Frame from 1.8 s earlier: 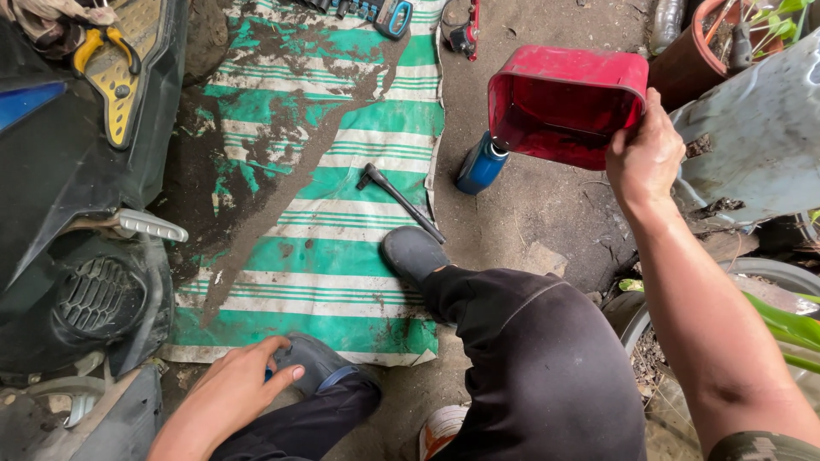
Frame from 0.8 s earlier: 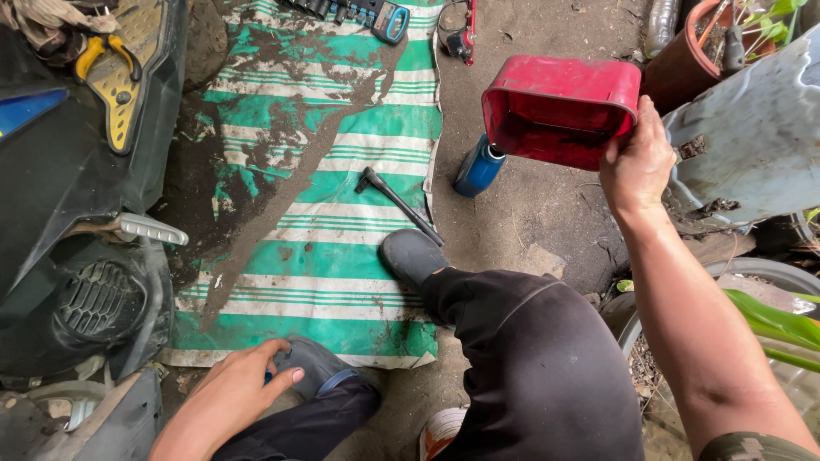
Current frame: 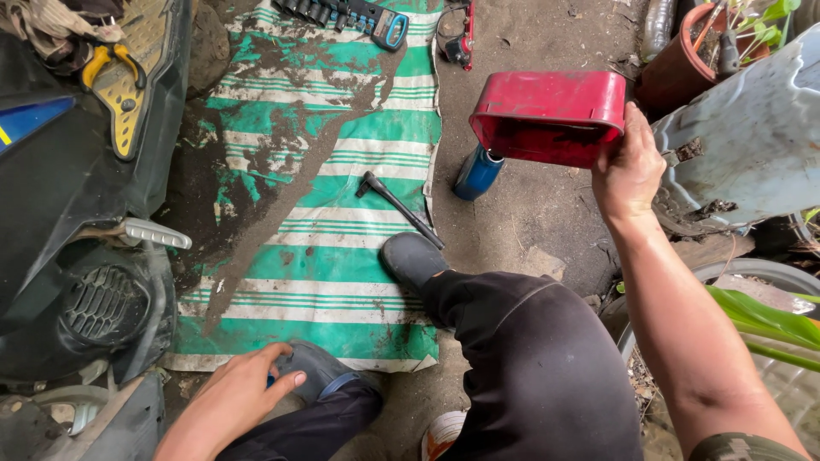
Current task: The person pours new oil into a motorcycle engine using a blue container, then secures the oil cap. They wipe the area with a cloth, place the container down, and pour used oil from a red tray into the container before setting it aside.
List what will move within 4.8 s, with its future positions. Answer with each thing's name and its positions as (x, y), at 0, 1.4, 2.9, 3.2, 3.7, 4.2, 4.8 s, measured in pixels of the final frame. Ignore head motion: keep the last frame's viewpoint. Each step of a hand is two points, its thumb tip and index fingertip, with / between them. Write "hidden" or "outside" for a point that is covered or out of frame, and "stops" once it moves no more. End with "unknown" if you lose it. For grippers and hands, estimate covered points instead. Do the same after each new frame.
left hand: (296, 376)/(282, 354) (295, 375)/(282, 355) (309, 402)/(294, 368) stops
right hand: (612, 148)/(636, 105) (604, 151)/(625, 115) (596, 149)/(617, 114) (600, 151)/(621, 115) (605, 154)/(627, 115) (602, 151)/(623, 110) (595, 146)/(614, 107)

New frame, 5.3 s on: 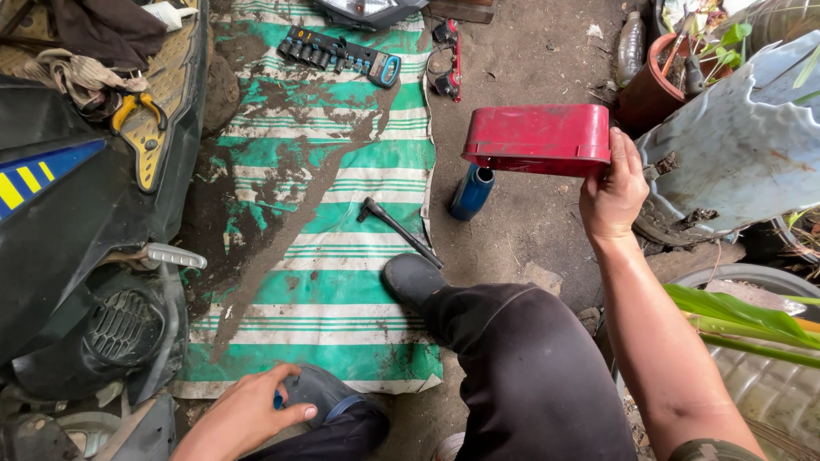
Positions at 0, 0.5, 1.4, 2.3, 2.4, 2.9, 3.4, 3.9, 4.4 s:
red plastic tray: (537, 140) (534, 141) (545, 138) (576, 193) (570, 224) (591, 243) (556, 176) stops
blue oil bottle: (471, 193) (471, 193) (471, 193) (471, 193) (471, 193) (471, 193) (471, 193) (445, 166) (445, 163)
blue bottle cap: (278, 401) (276, 400) (276, 399) (291, 369) (303, 365) (421, 234) hidden hidden hidden
left hand: (306, 412)/(295, 377) (304, 413)/(294, 377) (305, 410)/(292, 376) (291, 374)/(301, 361) (309, 370)/(314, 353) (426, 246)/(421, 217) (451, 209)/(445, 184) (464, 200)/(466, 191) (461, 191)/(458, 187)
right hand: (598, 169)/(616, 130) (596, 169)/(614, 131) (608, 163)/(624, 129) (576, 254)/(568, 248) (566, 280)/(560, 274) (581, 293)/(577, 303) (450, 241)/(478, 211) (441, 216)/(457, 178) (443, 214)/(460, 178)

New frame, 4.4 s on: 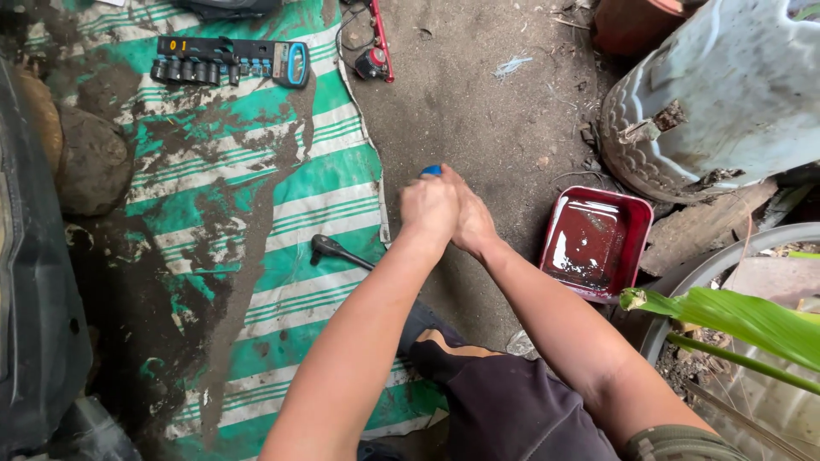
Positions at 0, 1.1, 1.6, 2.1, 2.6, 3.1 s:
blue oil bottle: (432, 173) (439, 172) (459, 187) (486, 160) (756, 176) (778, 154)
blue bottle cap: hidden hidden (463, 185) (510, 148) outside outside
left hand: (451, 185)/(445, 177) (446, 190)/(443, 186) (416, 290)/(389, 269) (347, 390)/(337, 372) (349, 397)/(339, 381) (349, 397)/(340, 378)
right hand: (432, 215)/(447, 165) (439, 210)/(453, 164) (443, 214)/(473, 195) (493, 177)/(514, 145) (760, 158)/(810, 183) (724, 165)/(733, 171)

